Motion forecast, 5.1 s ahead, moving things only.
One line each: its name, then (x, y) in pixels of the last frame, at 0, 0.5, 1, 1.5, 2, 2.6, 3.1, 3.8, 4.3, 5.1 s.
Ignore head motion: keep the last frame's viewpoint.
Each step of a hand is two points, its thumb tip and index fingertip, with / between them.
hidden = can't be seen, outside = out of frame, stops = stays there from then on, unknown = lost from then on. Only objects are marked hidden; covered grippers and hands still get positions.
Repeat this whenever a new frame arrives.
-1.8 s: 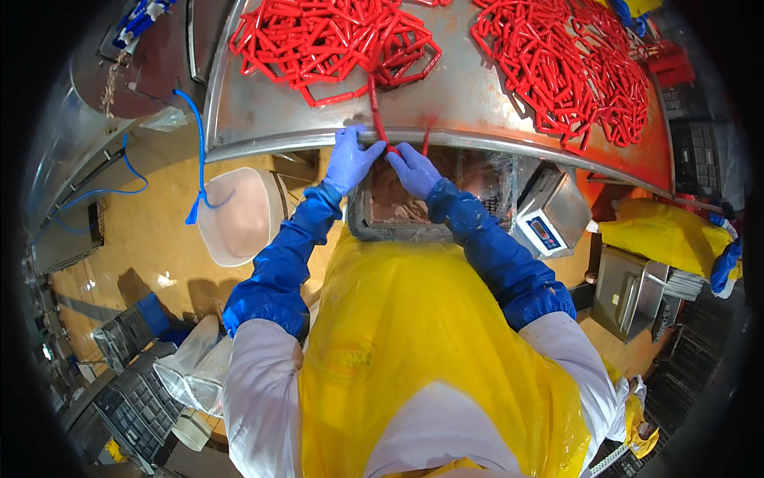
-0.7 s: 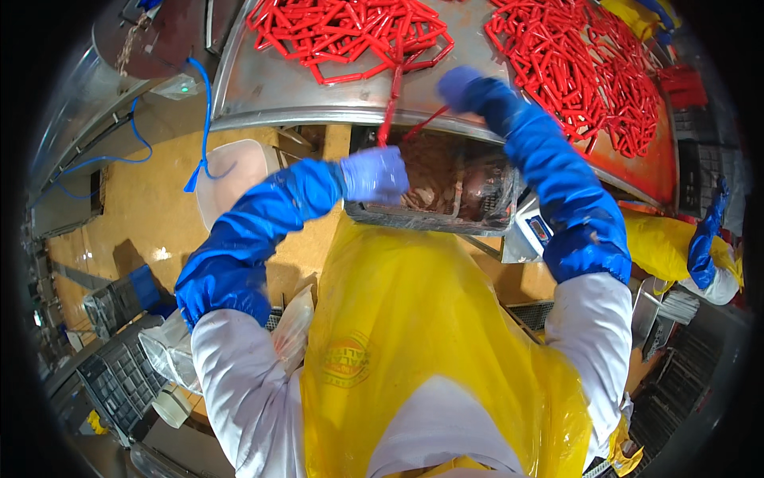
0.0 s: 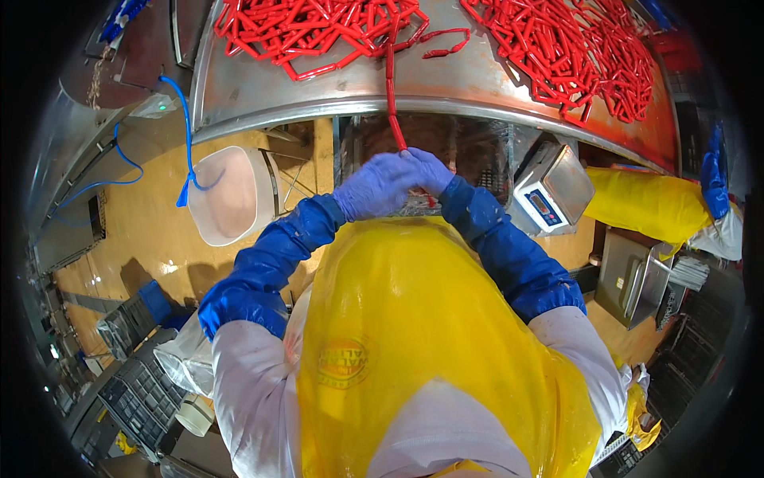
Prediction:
string of red sausage links: (395, 125) (343, 129) (335, 169) (350, 178) (341, 183) (353, 167) (474, 119) (536, 131) (473, 79) (419, 62)
left hand: (406, 194)/(422, 180) (373, 175)/(371, 176) (277, 185)/(283, 195) (289, 242)/(290, 258) (272, 272)/(278, 282) (240, 250)/(247, 258) (329, 57)/(338, 54) (443, 38)/(448, 37) outside (378, 64)/(391, 72)
right hand: (400, 158)/(395, 161) (422, 162)/(413, 156) (348, 140)/(335, 157) (362, 113)/(355, 119) (366, 111)/(361, 120) (404, 95)/(406, 98) (536, 141)/(531, 134) (631, 215)/(625, 205) (579, 153)/(576, 150) (384, 61)/(379, 50)

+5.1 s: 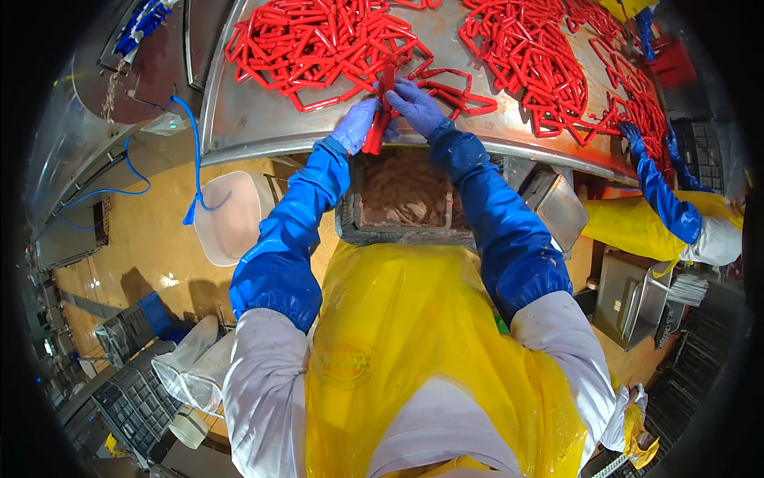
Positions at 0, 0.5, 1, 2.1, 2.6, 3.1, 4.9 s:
string of red sausage links: (424, 98) (435, 98) (437, 98) (436, 100) (442, 96) (449, 96) (454, 103)
left hand: (384, 99)/(397, 107) (388, 103)/(395, 116) (394, 114)/(397, 127) (397, 123)/(402, 126) (404, 124)/(398, 111) (405, 108)/(410, 109) (414, 116)/(417, 118)
right hand: (390, 97)/(386, 85) (395, 111)/(399, 91) (398, 116)/(392, 109) (400, 131)/(396, 114) (414, 121)/(409, 126) (417, 121)/(413, 126) (417, 131)/(426, 126)

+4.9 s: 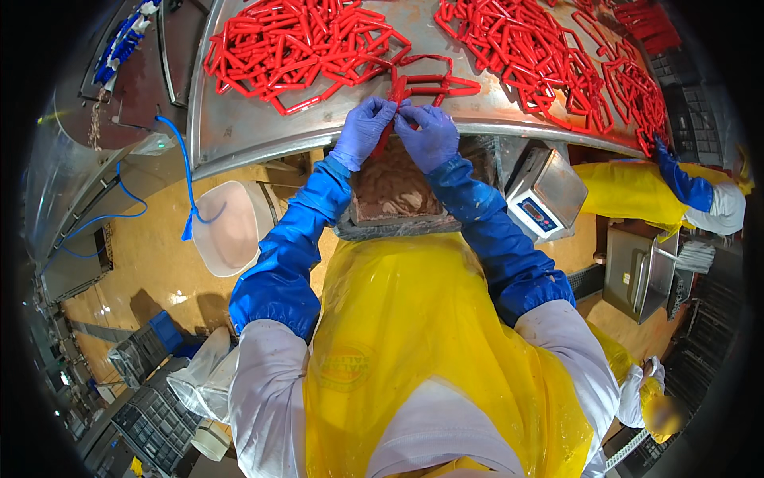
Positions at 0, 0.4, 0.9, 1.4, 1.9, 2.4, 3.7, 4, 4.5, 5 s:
string of red sausage links: (427, 86) (425, 87) (424, 88) (425, 87) (421, 80) (469, 86) (452, 42) (475, 96) (494, 108) (492, 109)
left hand: (390, 106)/(394, 108) (386, 99)/(390, 95) (396, 126)/(393, 107) (367, 131)/(369, 123) (299, 112)/(296, 97) (391, 126)/(389, 123) (403, 119)/(408, 108) (386, 187)/(396, 184) (364, 158)/(369, 149) (348, 139)/(351, 126)
right hand: (395, 120)/(403, 114) (389, 131)/(392, 123) (407, 107)/(398, 115) (370, 133)/(377, 130) (371, 107)/(373, 105) (419, 79)/(423, 58) unknown

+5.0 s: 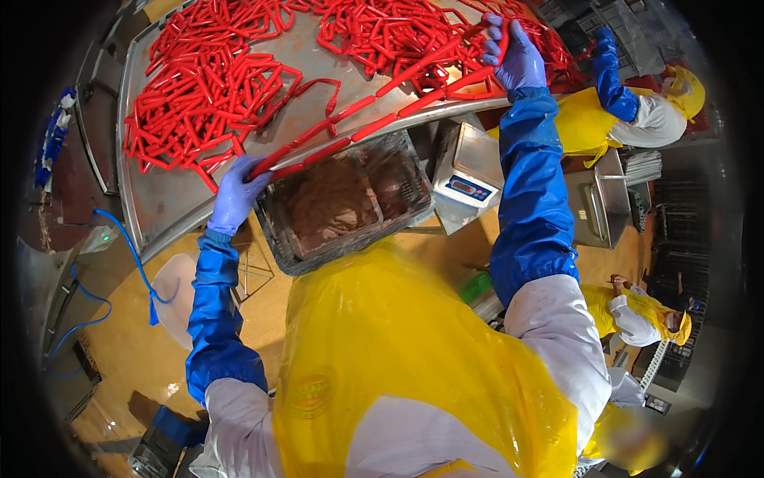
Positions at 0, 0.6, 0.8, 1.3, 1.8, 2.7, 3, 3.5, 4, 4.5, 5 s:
string of red sausage links: (388, 104) (444, 152) (482, 147) (481, 150) (486, 152) (496, 153) stops
string of red sausage links: (218, 164) (218, 164) (218, 164) (218, 164) (232, 155) (284, 167) (373, 96) (352, 122) (342, 118) (327, 134) (327, 104)
left hand: (268, 175)/(267, 162) (412, 179)/(415, 175) (450, 141)/(447, 143) (459, 139)/(445, 146) (266, 158)/(255, 161) (323, 192)/(323, 172) (243, 148)/(239, 141) (331, 152)/(328, 140) (297, 151)/(284, 149) (321, 150)/(326, 164) (315, 139)/(315, 139)
right hand: (517, 23)/(488, 18) (468, 125)/(469, 120) (503, 145)/(505, 148) (494, 153)/(503, 156) (481, 167)/(484, 165) (368, 176)/(369, 186) (539, 77)/(538, 91) (368, 97)/(369, 106) (372, 42)/(376, 44) (318, 157)/(315, 168) (325, 146)/(326, 141)

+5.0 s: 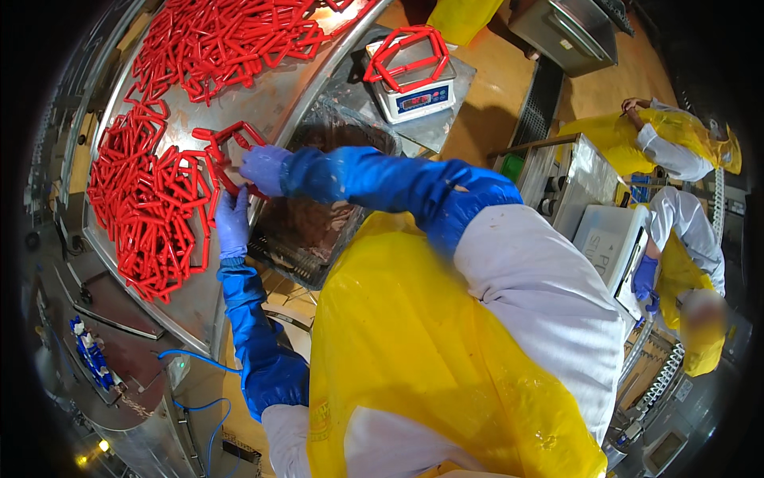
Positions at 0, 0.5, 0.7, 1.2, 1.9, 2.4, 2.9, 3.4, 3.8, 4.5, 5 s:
strip of empty red sausage casing: (230, 132) (230, 132) (230, 132) (230, 132) (230, 132) (230, 132) (230, 132) (230, 132) (230, 132) (234, 226) (248, 300)
string of red sausage links: (227, 155) (231, 162) (235, 166) (240, 159) (236, 139) (233, 154) (236, 153) (172, 209) (196, 182) (196, 182) hidden
left hand: (242, 190)/(245, 188) (250, 196)/(253, 198) (245, 205)/(253, 208) (242, 201)/(245, 201) (239, 199)/(232, 203) (242, 196)/(256, 203) (260, 203)/(256, 197) (228, 292)/(209, 293) (265, 346)/(259, 347) (278, 211)/(279, 216) (256, 320)/(258, 320)
right hand: (252, 189)/(251, 183) (256, 202)/(262, 201) (260, 215)/(261, 213) (246, 214)/(250, 212) (255, 182)/(241, 175) (255, 205)/(258, 207) (240, 160)/(242, 164) (116, 227)/(127, 218) (161, 188)/(173, 167) (277, 207)/(280, 202) (344, 171)/(344, 166)

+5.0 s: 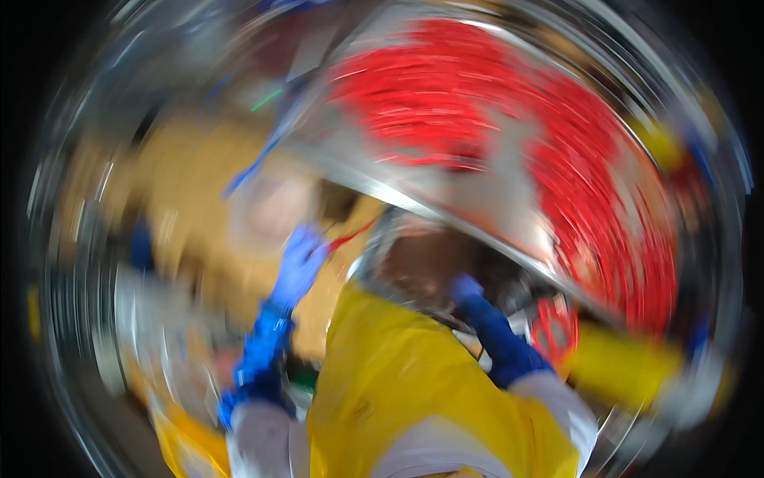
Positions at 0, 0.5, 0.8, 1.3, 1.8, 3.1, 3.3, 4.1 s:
string of red sausage links: (554, 329) (554, 329) (554, 329) (558, 295) (547, 285) hidden hidden hidden
strip of empty red sausage casing: (346, 238) (214, 419) hidden hidden hidden hidden hidden hidden
string of red sausage links: hidden hidden hidden hidden hidden (421, 215) (417, 223) (403, 212)
left hand: (325, 245)/(323, 247) (200, 406)/(198, 406) (218, 351)/(211, 348) (397, 249)/(403, 243) (402, 272)/(406, 264) (388, 173)/(397, 176) (394, 194)/(405, 201) (376, 181)/(381, 187)
right hand: (447, 293)/(450, 291) (451, 250)/(453, 248) (441, 264)/(443, 262) (559, 316)/(564, 319) (569, 288)/(573, 291) (438, 234)/(439, 226) (431, 238)/(434, 229) (424, 234)/(429, 224)

